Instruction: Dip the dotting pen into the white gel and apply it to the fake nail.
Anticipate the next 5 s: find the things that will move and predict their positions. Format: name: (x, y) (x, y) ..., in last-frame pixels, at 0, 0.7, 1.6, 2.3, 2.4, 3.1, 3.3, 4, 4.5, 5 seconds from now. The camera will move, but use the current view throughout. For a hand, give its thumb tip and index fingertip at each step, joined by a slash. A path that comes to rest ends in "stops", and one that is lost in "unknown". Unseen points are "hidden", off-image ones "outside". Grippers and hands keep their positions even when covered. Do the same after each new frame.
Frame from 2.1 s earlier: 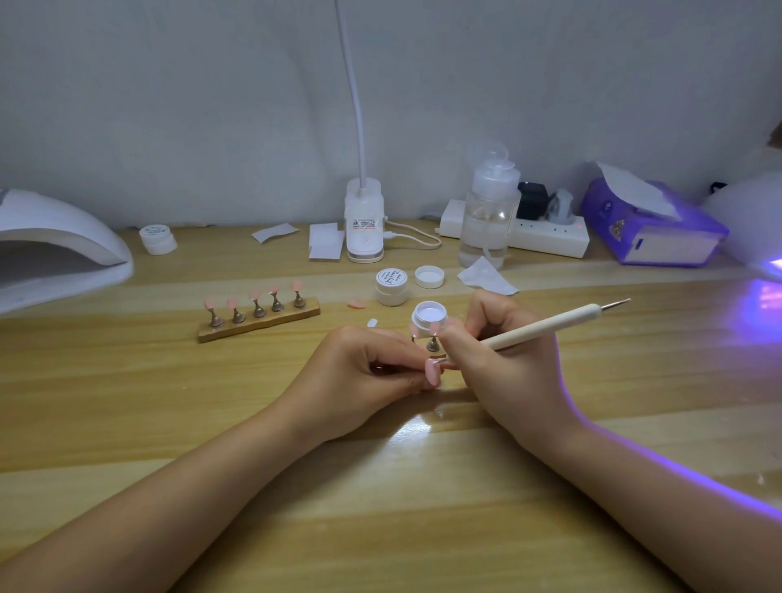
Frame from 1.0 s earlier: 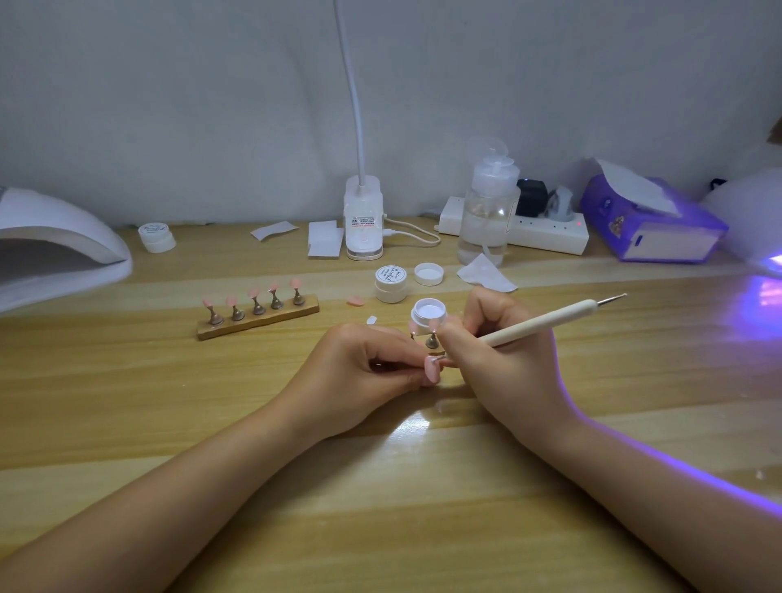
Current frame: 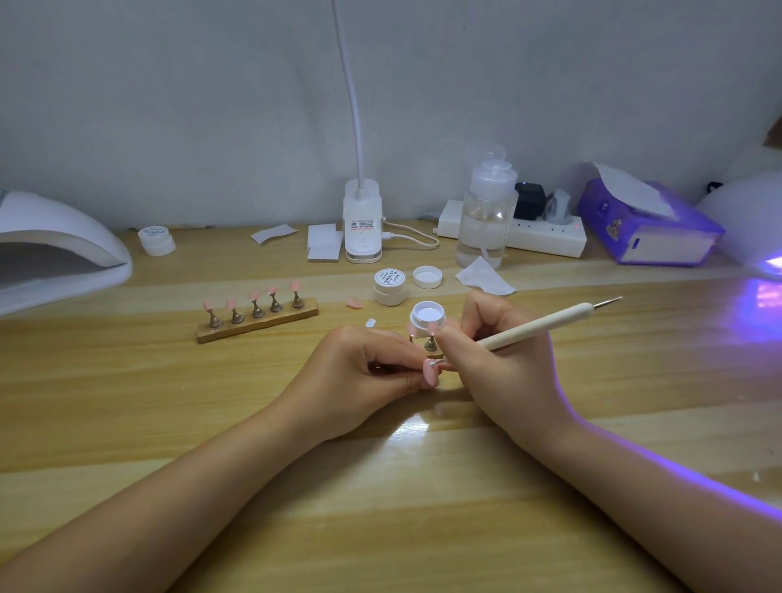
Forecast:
right hand: (425, 326)/(475, 350) (425, 325)/(474, 351) (442, 327)/(485, 350) (423, 327)/(475, 354) stops

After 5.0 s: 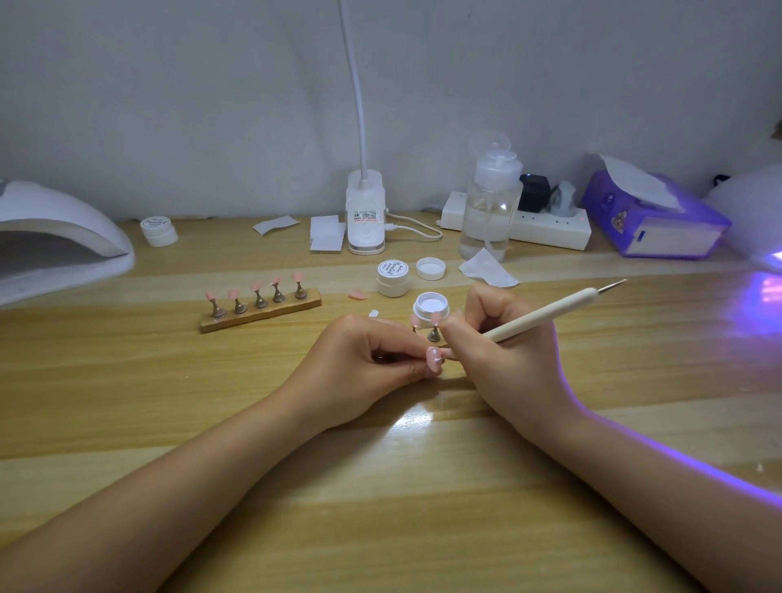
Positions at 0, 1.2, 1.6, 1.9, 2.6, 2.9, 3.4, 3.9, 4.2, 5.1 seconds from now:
right hand: (429, 316)/(480, 347) (445, 314)/(489, 340) (444, 313)/(488, 340) (446, 319)/(486, 341) (428, 319)/(479, 346) stops

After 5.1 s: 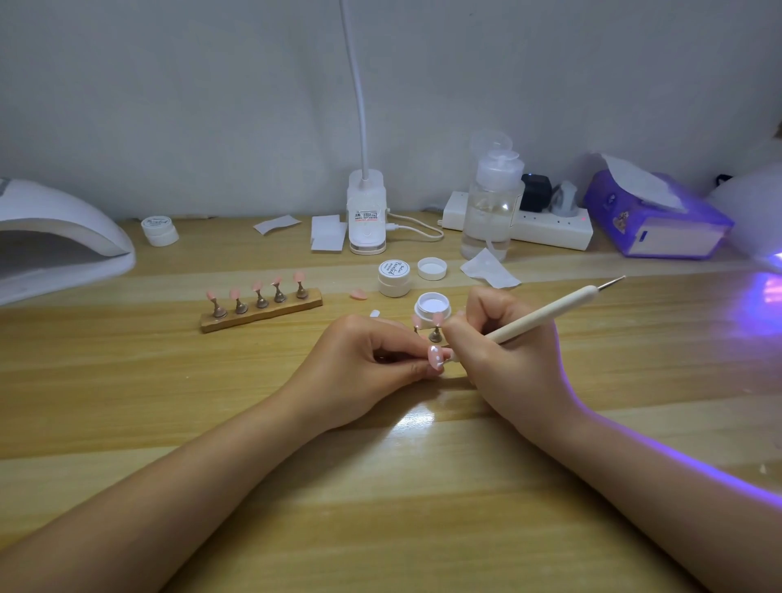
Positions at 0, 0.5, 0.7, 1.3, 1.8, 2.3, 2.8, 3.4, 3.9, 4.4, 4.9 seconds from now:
white dotting pen: (533, 319) (533, 318) (532, 319) (532, 319) (535, 318) (542, 315) (534, 316) (533, 316) (538, 316) (560, 320) (585, 312)
pink fake nail on metal holder: (436, 358) (435, 358) (435, 357) (435, 358) (436, 359) (435, 359) (435, 360) (436, 359) (436, 360) (436, 357) (427, 337)
left hand: (443, 366)/(456, 344) (447, 366)/(457, 344) (443, 366)/(457, 342) (441, 367)/(455, 343) (441, 369)/(455, 348) (441, 367)/(454, 347) (440, 368)/(453, 355) (440, 367)/(453, 353) (440, 367)/(452, 352) (438, 367)/(450, 357) (436, 338)/(444, 328)
right hand: (433, 322)/(483, 352) (431, 320)/(484, 351) (435, 320)/(481, 352) (431, 322)/(484, 352) (439, 317)/(489, 346) (449, 313)/(494, 341) (441, 319)/(482, 342) (438, 318)/(484, 341) (446, 317)/(488, 341) (464, 289)/(500, 327) (496, 258)/(515, 317)

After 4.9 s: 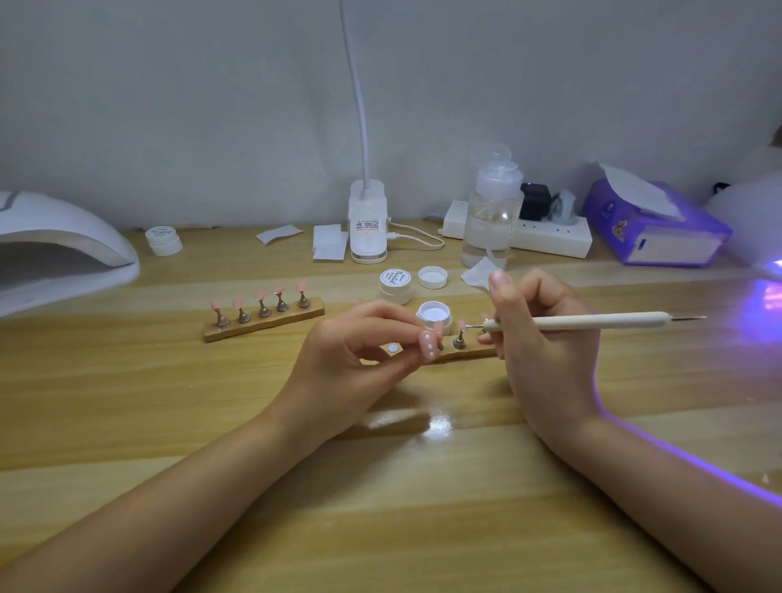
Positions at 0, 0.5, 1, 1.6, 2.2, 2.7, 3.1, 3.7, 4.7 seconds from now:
white dotting pen: (584, 322) (582, 321) (571, 322) (561, 321) (559, 321) (568, 321) (558, 329) (557, 333) (541, 326)
pink fake nail on metal holder: (429, 347) (391, 334) (391, 334) (391, 337) (391, 337) hidden hidden hidden hidden
pink fake nail on metal holder: (417, 335) (417, 335) (417, 335) (417, 333) (421, 341) (450, 372) (447, 368) (441, 357) (441, 353)
left hand: (438, 347)/(445, 337) (398, 343)/(403, 341) (402, 344)/(404, 340) (428, 345)/(423, 340) (426, 342)/(423, 346) (444, 374)/(455, 376) (445, 378)/(459, 370) (449, 366)/(461, 351) (447, 366)/(458, 352)
right hand: (496, 268)/(515, 327) (493, 271)/(513, 327) (467, 278)/(502, 331) (466, 281)/(490, 331) (472, 281)/(485, 328) (482, 274)/(490, 309) (460, 289)/(482, 293) (453, 317)/(488, 324) (446, 317)/(489, 334)

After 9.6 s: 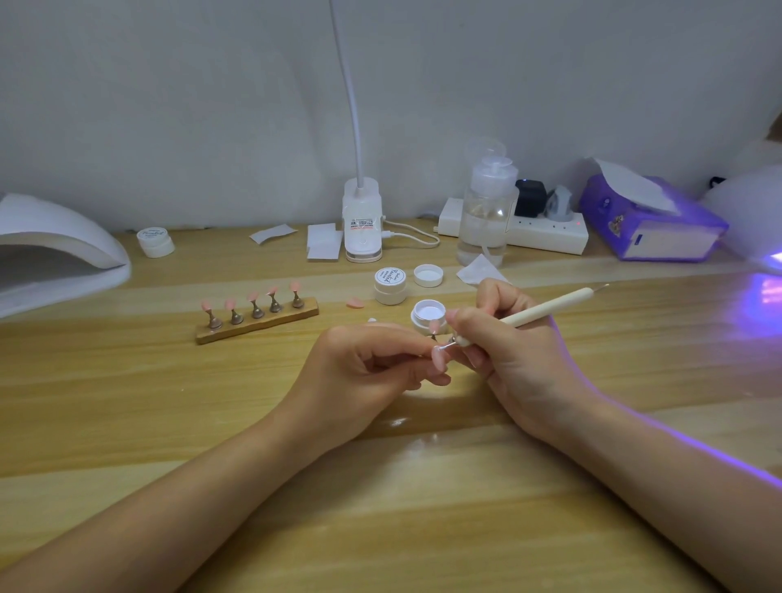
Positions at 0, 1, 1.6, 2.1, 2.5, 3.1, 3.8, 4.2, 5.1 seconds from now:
white dotting pen: (525, 315) (525, 316) (526, 316) (526, 316) (526, 316) (527, 317) (529, 317) (543, 302) (471, 243)
left hand: (441, 367)/(457, 340) (440, 365)/(456, 338) (440, 363)/(457, 336) (442, 363)/(459, 340) (442, 363)/(459, 342) (440, 364)/(457, 337) (442, 362)/(458, 335) (440, 360)/(453, 337) (436, 354)/(441, 351)
right hand: (440, 314)/(497, 332) (438, 317)/(491, 330) (440, 317)/(494, 330) (441, 317)/(490, 330) (440, 315)/(494, 332) (442, 319)/(494, 333) (445, 307)/(498, 331) (460, 278)/(492, 307) (420, 257)/(448, 280)

